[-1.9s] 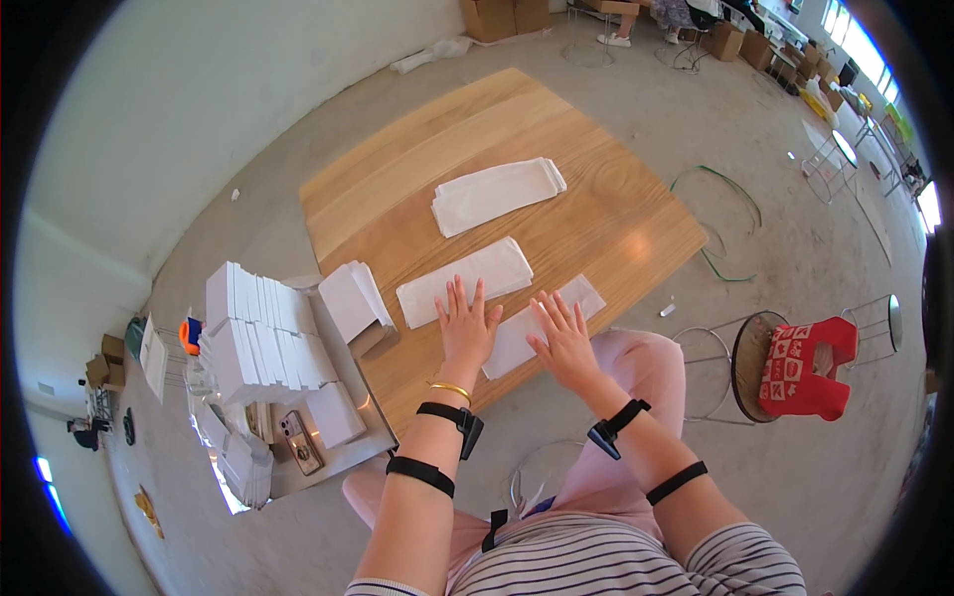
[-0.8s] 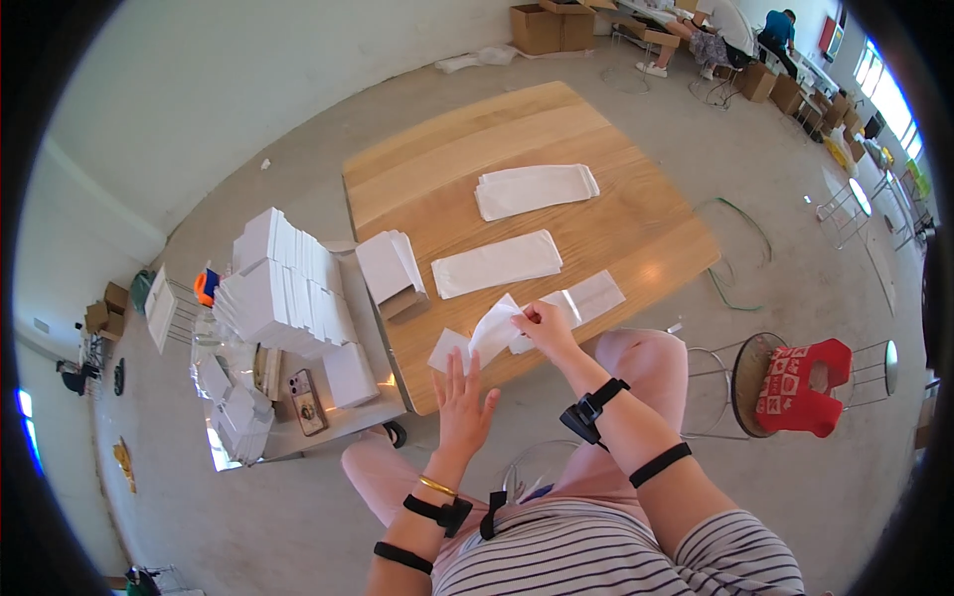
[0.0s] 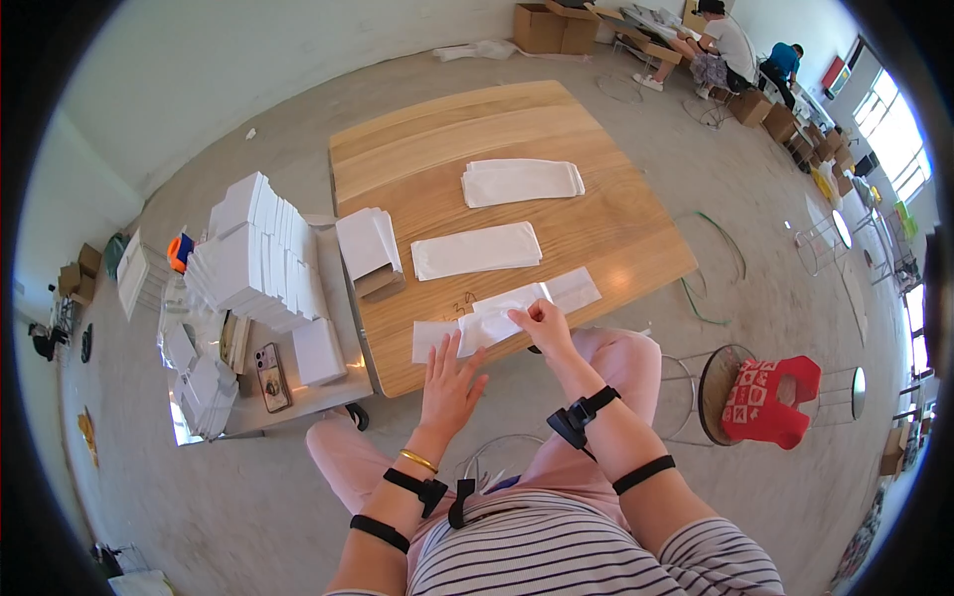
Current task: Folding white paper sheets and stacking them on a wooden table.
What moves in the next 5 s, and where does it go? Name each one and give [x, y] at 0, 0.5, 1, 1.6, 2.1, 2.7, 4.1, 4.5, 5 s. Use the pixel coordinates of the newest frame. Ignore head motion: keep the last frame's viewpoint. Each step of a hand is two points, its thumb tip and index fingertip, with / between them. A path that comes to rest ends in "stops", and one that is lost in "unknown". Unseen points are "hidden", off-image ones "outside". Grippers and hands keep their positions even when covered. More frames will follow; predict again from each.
white paper sheet: [471, 329] [464, 332] [473, 326] [478, 322] [475, 324] [476, 323] [463, 335] [460, 330] [453, 322]
creased white paper sheet: [544, 297] [544, 297] [544, 297] [544, 297] [550, 294] [551, 286] [515, 314] [504, 314] [513, 311]
left hand: [483, 378]/[482, 348] [441, 370]/[408, 354] [485, 378]/[470, 340] [487, 369]/[471, 335] [549, 341]/[536, 296] [552, 344]/[549, 302] [520, 360]/[500, 316] [461, 372]/[444, 337] [465, 364]/[434, 322]
right hand: [507, 313]/[525, 322] [510, 312]/[524, 321] [535, 316]/[543, 320] [536, 310]/[549, 310] [585, 294]/[593, 293] [572, 283]/[579, 278] [539, 290]/[528, 290] [515, 296]/[507, 302] [470, 318]/[468, 320]

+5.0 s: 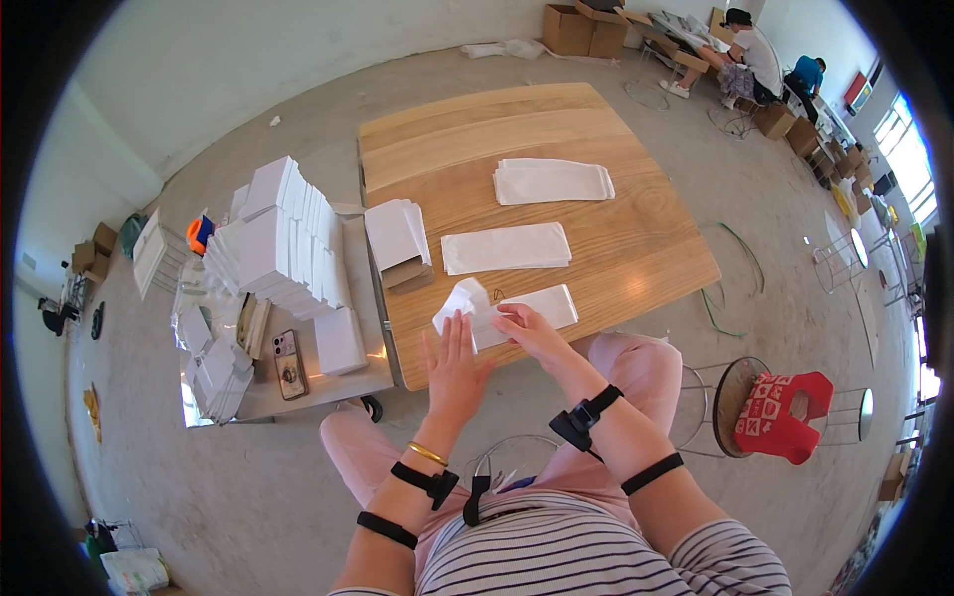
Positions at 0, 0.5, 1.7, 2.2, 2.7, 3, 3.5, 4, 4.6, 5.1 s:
white paper sheet: [480, 317] [539, 304] [557, 301] [556, 300] [573, 300] [572, 301] [573, 299] [570, 297] [579, 298] [579, 298]
white paper sheet: hidden hidden hidden hidden hidden hidden hidden hidden [504, 251] [468, 284]
left hand: [491, 360]/[462, 317] [523, 377]/[507, 334] [524, 362]/[507, 318] [510, 366]/[492, 323] [531, 356]/[503, 310] [570, 349]/[550, 305] [540, 353]/[523, 307] [528, 352]/[517, 310] [523, 289]/[499, 257] [477, 334]/[448, 293]
right hand: [498, 314]/[496, 316] [578, 287]/[576, 284] [510, 348]/[516, 308] unknown

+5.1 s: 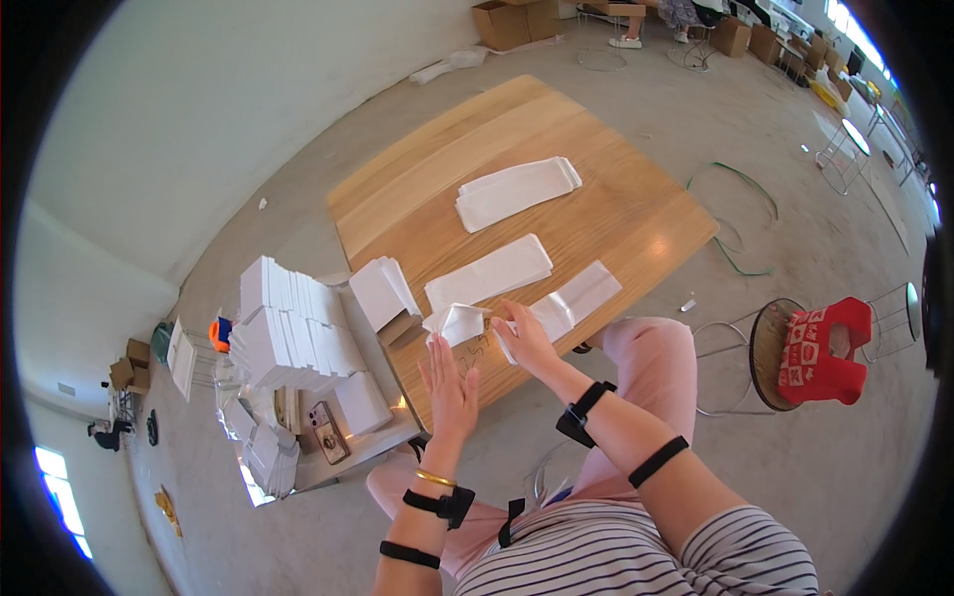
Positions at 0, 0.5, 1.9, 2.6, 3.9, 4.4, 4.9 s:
white paper sheet: [458, 322] [427, 342] [475, 356] [498, 350] stops
left hand: [476, 368]/[440, 336] [452, 399]/[419, 362] [417, 389]/[408, 391] [527, 386]/[504, 354] [442, 394]/[433, 386] [454, 373]/[447, 382] [468, 403]/[448, 385]
right hand: [492, 326]/[498, 309] [461, 324]/[468, 322] [521, 342]/[541, 339] [551, 320]/[556, 308] [484, 392]/[469, 375] [493, 406]/[472, 380] [498, 409]/[472, 383]

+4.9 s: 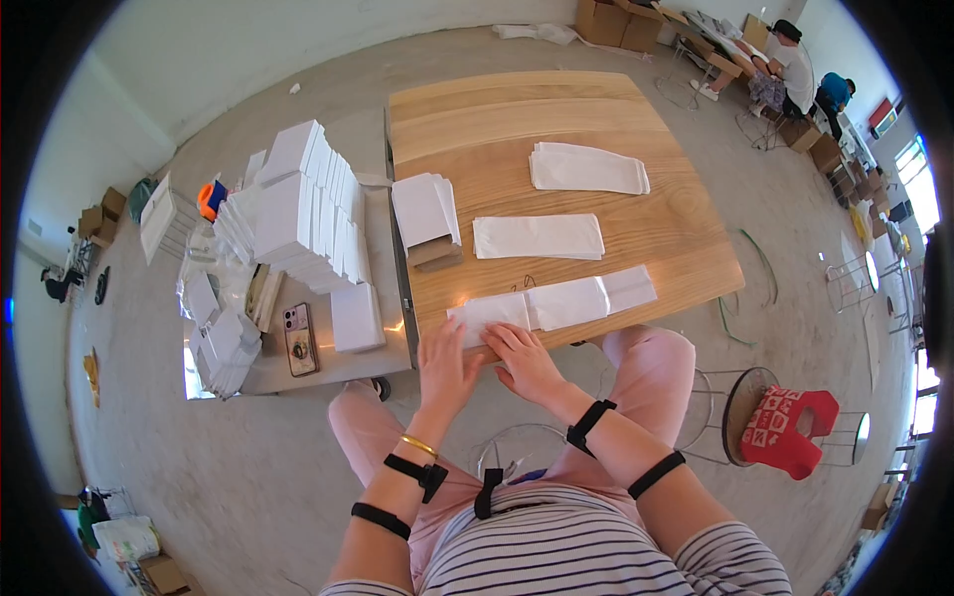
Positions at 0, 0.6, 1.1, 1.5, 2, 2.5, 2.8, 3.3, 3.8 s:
left hand: [474, 354]/[463, 328] [466, 347]/[455, 331] [472, 343]/[462, 335] [459, 337]/[451, 335] [454, 346]/[445, 340] [452, 347]/[446, 337] [461, 349]/[453, 336] [453, 343]/[449, 336] [499, 362]/[481, 323]

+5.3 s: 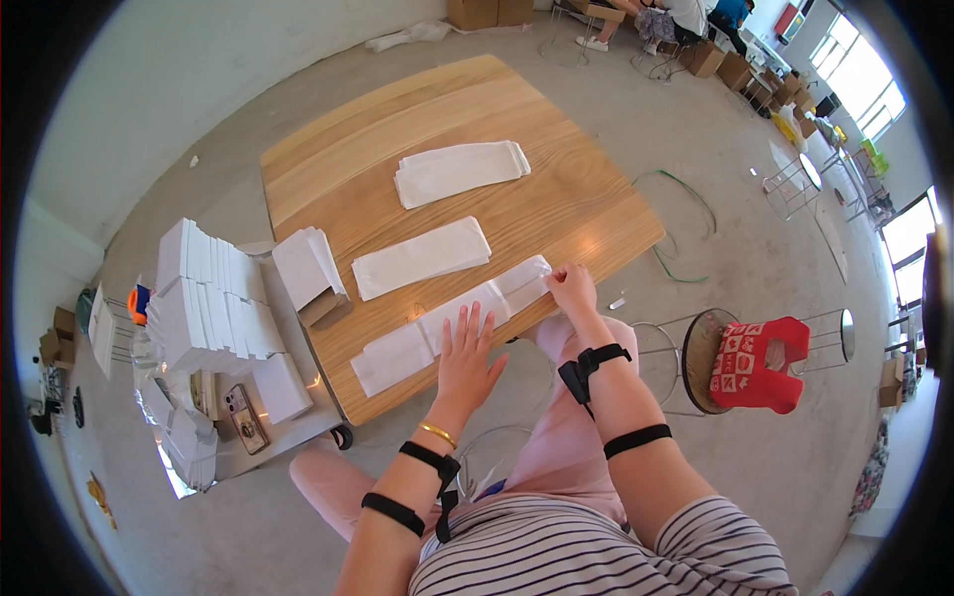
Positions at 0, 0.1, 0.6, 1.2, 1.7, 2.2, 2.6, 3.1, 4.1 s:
white paper sheet: [505, 291] [503, 290] [481, 301] [478, 305] [471, 310] [466, 314] [468, 313] [468, 313] hidden
white paper sheet: [425, 338] [423, 339] [426, 339] [425, 337] [421, 337] [420, 343] [421, 342] [424, 335] [475, 307]
left hand: [505, 355]/[488, 312] [508, 351]/[489, 308] [486, 412]/[483, 385] [479, 372]/[464, 335] [470, 367]/[448, 331] [487, 361]/[458, 318] [428, 382]/[400, 344] [346, 435]/[319, 404] unknown
right hand: [547, 280]/[555, 279] [542, 280]/[550, 279] [458, 332]/[463, 327] [505, 299]/[510, 298] [495, 307]/[498, 305] [486, 281]/[475, 277] [431, 348]/[427, 336] [393, 401]/[372, 372] [557, 286]/[550, 270]

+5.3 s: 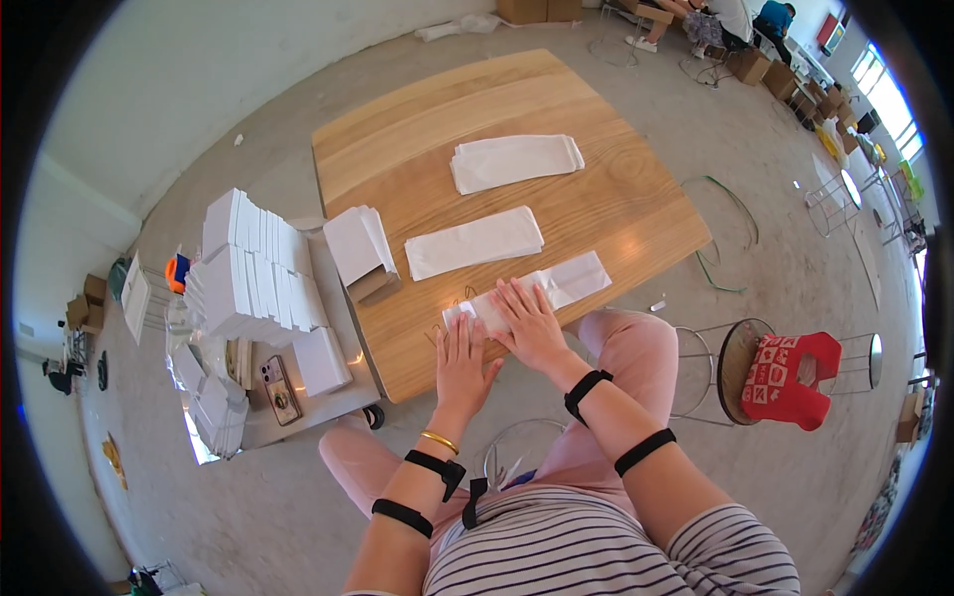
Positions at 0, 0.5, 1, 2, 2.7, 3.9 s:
white paper sheet: [529, 297] [535, 291] [544, 290] [541, 292] [543, 291] [551, 282]
white paper sheet: [474, 243] [474, 243] [474, 243] [474, 243] [473, 241] [441, 307]
left hand: [501, 360]/[474, 320] [540, 337]/[512, 293] [543, 338]/[528, 294] [515, 350]/[490, 306] [503, 275]/[482, 243] [466, 372]/[455, 330]
right hand: [493, 333]/[494, 291] [575, 281]/[581, 251] [571, 296]/[573, 274] [522, 296]/[523, 273] [569, 267]/[570, 243] [481, 296]/[499, 302]

